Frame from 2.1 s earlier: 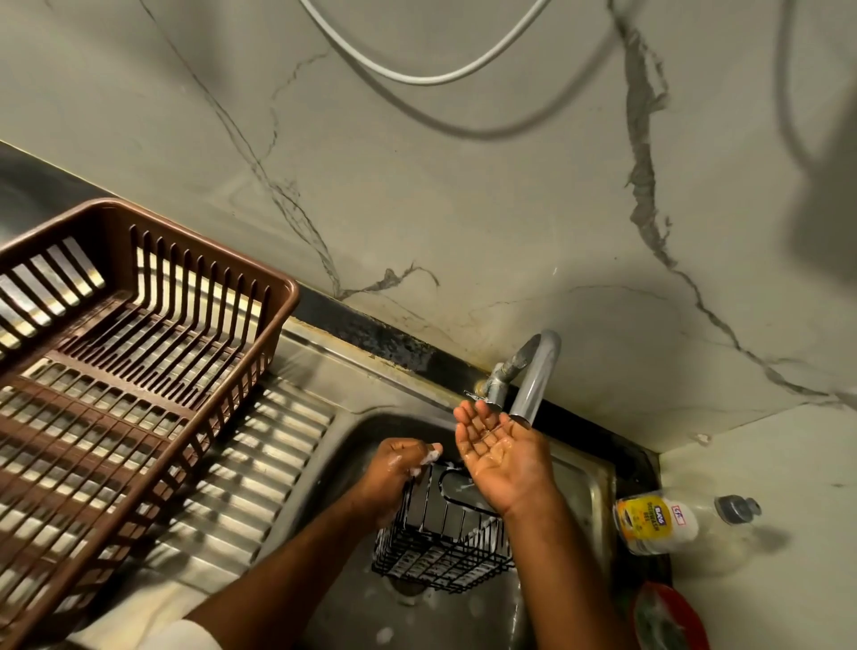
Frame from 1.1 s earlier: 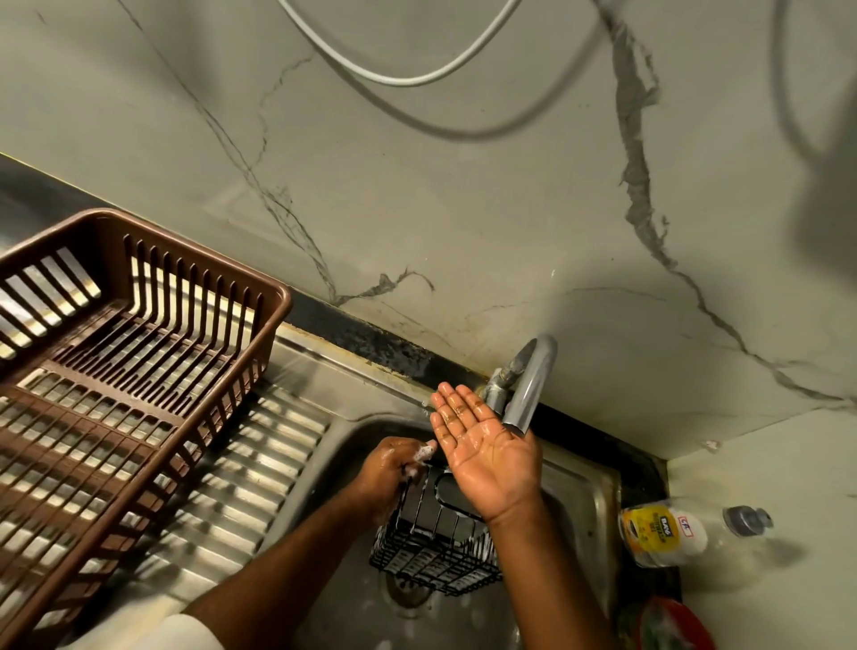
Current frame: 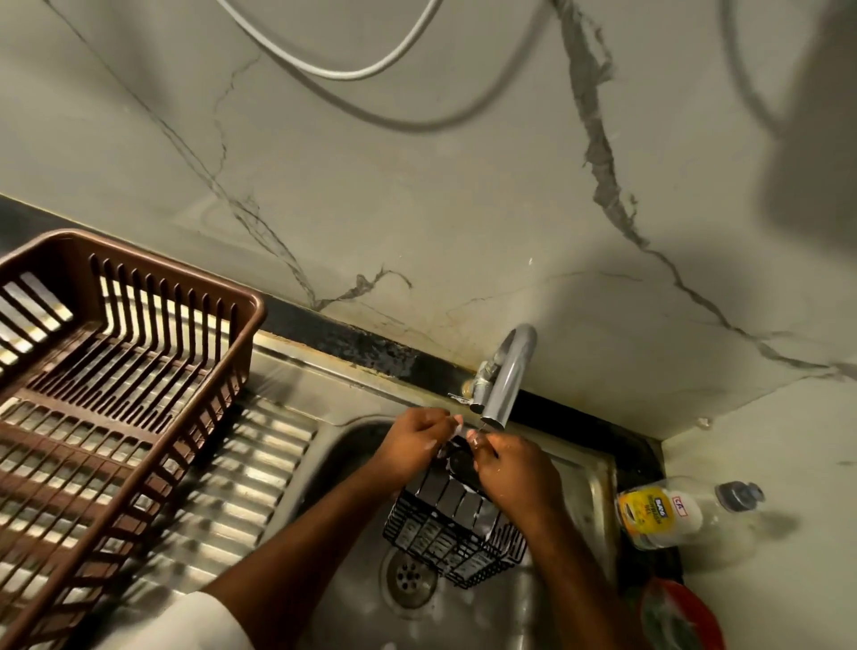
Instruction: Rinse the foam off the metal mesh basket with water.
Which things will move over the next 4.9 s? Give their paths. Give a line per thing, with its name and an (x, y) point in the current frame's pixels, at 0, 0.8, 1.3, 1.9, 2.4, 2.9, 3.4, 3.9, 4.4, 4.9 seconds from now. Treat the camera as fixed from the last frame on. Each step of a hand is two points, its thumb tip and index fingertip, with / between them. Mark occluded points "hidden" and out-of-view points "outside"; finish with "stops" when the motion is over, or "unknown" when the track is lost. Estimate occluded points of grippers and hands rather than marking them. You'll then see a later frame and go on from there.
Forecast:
black wire mesh basket: (453, 523) (492, 546) (495, 551) (507, 566) (502, 563) (488, 549) (478, 539) (457, 502) (465, 500) (444, 499)
left hand: (456, 416)/(453, 443) (494, 430)/(488, 434) (479, 433)/(486, 436) (500, 415)/(503, 439) (486, 425)/(499, 445) (458, 417)/(467, 432) (441, 418)/(455, 435) (458, 421)/(448, 442) (451, 415)/(443, 438) (434, 405)/(419, 431)
right hand: (474, 427)/(481, 452) (510, 463)/(514, 507) (512, 467)/(514, 511) (524, 486)/(528, 531) (518, 479)/(523, 525) (497, 465)/(505, 508) (484, 455)/(493, 496) (473, 433)/(477, 459) (478, 427)/(484, 451) (453, 420)/(458, 435)

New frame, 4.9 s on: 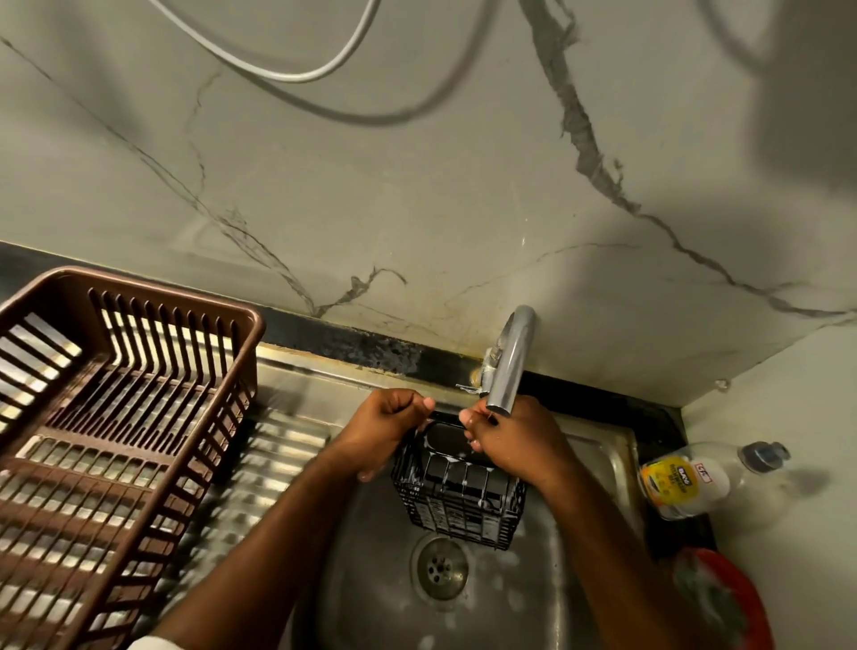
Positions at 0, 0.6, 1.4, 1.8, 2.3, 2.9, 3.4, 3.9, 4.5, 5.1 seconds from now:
black wire mesh basket: (461, 490) (458, 494) (484, 485) (480, 476) (484, 484) (466, 463) (457, 472) (467, 477) (476, 479) (468, 465)
left hand: (440, 398)/(429, 426) (459, 410)/(454, 434) (473, 408)/(464, 434) (425, 398)/(415, 421) (431, 396)/(419, 426) (402, 382)/(388, 414) (453, 409)/(449, 438) (432, 411)/(435, 441) (440, 386)/(442, 417) (420, 380)/(432, 404)
right hand: (461, 412)/(468, 426) (467, 407)/(469, 429) (485, 416)/(488, 438) (502, 420)/(504, 443) (458, 410)/(472, 424) (511, 419)/(517, 446) (474, 413)/(486, 430) (488, 420)/(487, 420) (498, 424)/(496, 433) (491, 414)/(488, 409)

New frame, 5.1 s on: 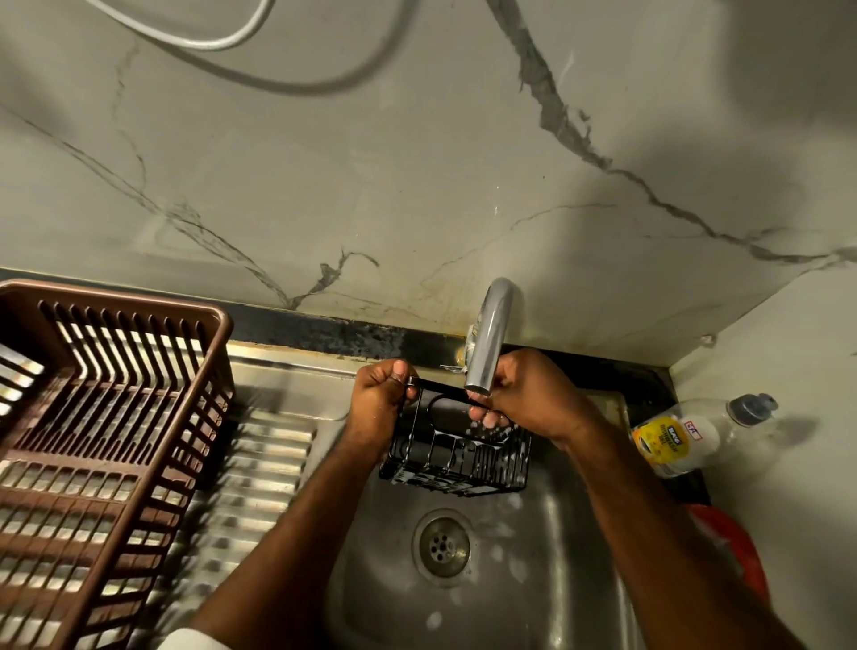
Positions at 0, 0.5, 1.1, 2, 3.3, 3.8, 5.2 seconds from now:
black wire mesh basket: (455, 446) (442, 446) (449, 452) (446, 443) (481, 468) (524, 463) (465, 453)
left hand: (400, 364)/(414, 388) (382, 373)/(394, 390) (388, 383)/(400, 399) (385, 367)/(399, 384) (441, 365)/(446, 399) (416, 384)/(438, 402) (374, 387)/(392, 410)
right hand: (475, 392)/(472, 388) (451, 390)/(455, 387) (442, 394)/(438, 386) (465, 396)/(457, 383) (455, 389)/(453, 386) (423, 400)/(442, 358) (447, 377)/(514, 359)

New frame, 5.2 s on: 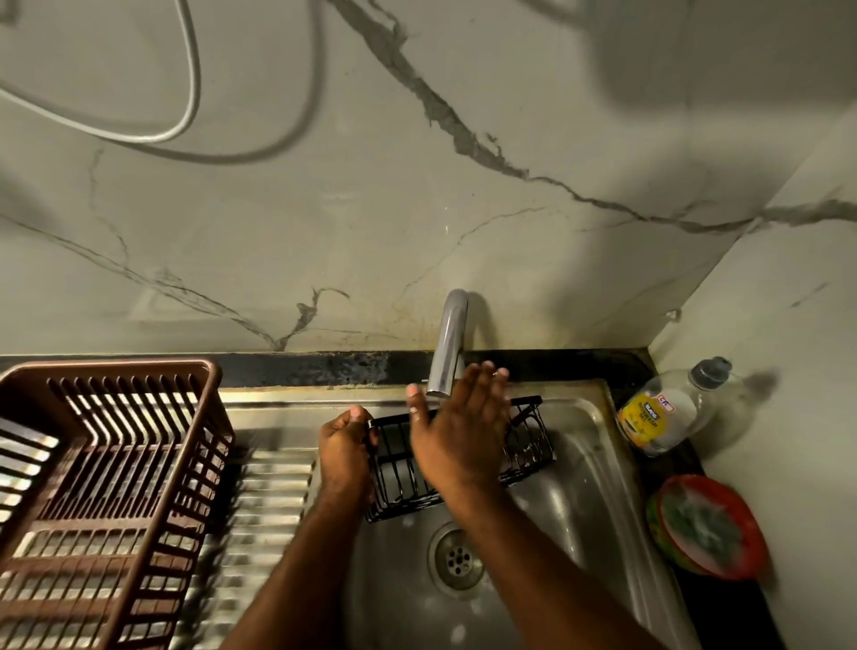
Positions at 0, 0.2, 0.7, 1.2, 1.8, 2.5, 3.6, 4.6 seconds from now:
black wire mesh basket: (449, 458) (463, 457) (429, 464) (437, 454) (436, 462) (445, 461) (441, 460) (468, 493)
left hand: (356, 410)/(372, 429) (350, 414)/(367, 437) (335, 418)/(350, 438) (358, 394)/(374, 411) (363, 395)/(378, 403) (375, 387)/(389, 410) (373, 393)/(388, 408) (451, 391)/(465, 417)
right hand: (418, 389)/(482, 363) (392, 396)/(460, 367) (434, 388)/(500, 370) (466, 381)/(530, 374) (474, 401)/(541, 399) (420, 409)/(496, 406) (440, 393)/(512, 396) (472, 380)/(463, 420)

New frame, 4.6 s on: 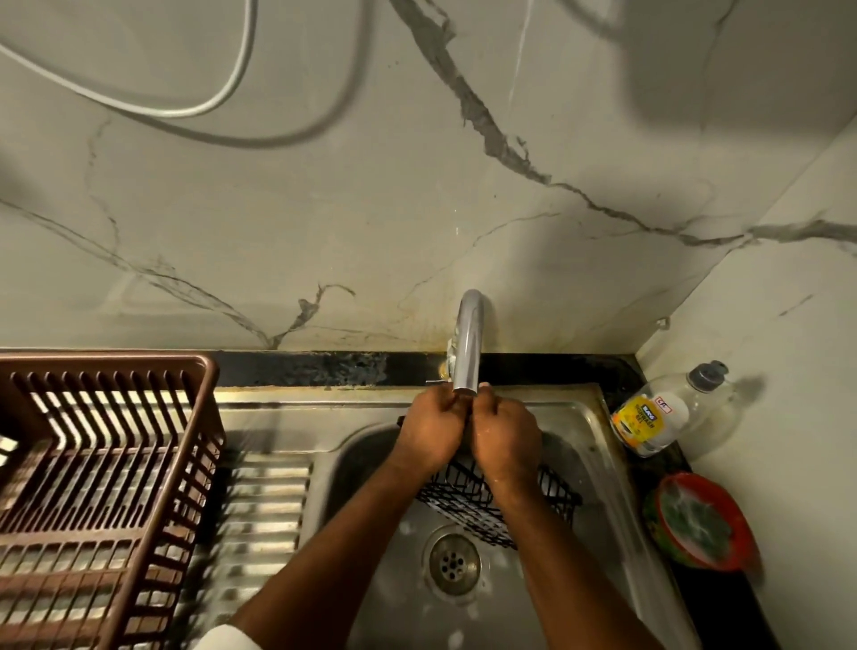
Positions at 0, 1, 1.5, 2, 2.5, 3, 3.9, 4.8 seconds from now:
black wire mesh basket: (482, 493) (494, 493) (506, 502) (529, 496) (502, 494) (493, 508) stops
left hand: (464, 391)/(478, 417) (466, 396)/(457, 380) (493, 380)/(469, 380) (553, 396)/(509, 351) (511, 384)/(504, 405) (509, 378)/(506, 420) (486, 405)/(487, 417) (509, 386)/(517, 393)
right hand: (485, 380)/(475, 421) (537, 391)/(521, 446) (551, 411)/(540, 453) (589, 425)/(583, 419) (579, 439)/(554, 446) (510, 403)/(516, 462) (521, 409)/(532, 471) (522, 397)/(519, 451)

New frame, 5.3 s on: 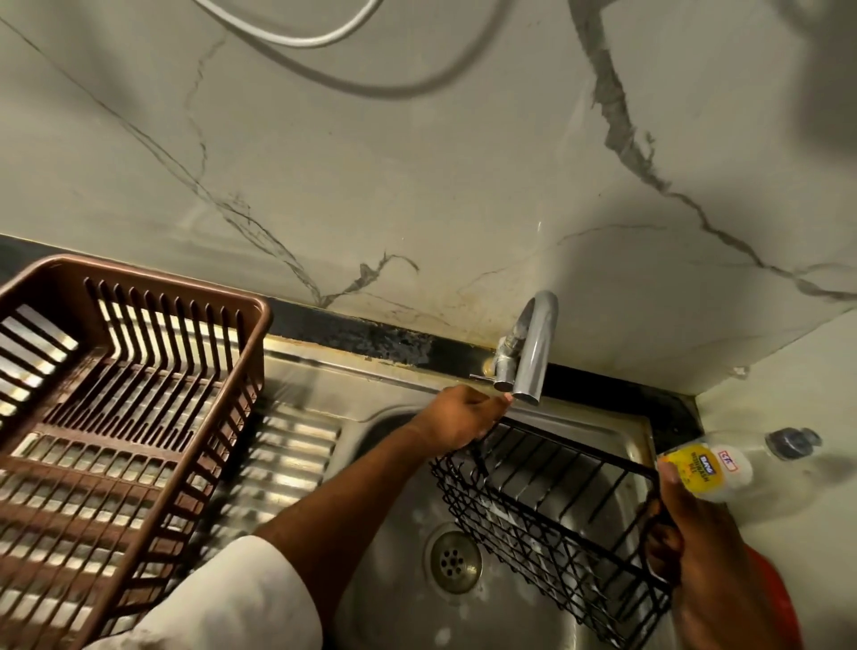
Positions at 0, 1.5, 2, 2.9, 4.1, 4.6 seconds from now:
left hand: (512, 395)/(500, 427) (564, 398)/(524, 351) (539, 388)/(557, 372) (556, 388)/(548, 408) (557, 383)/(535, 398) (528, 399)/(534, 413)
right hand: (665, 455)/(652, 508) (590, 459)/(578, 496) (619, 507)/(609, 547) (577, 429)/(574, 498) (596, 438)/(581, 506) (651, 471)/(626, 527)

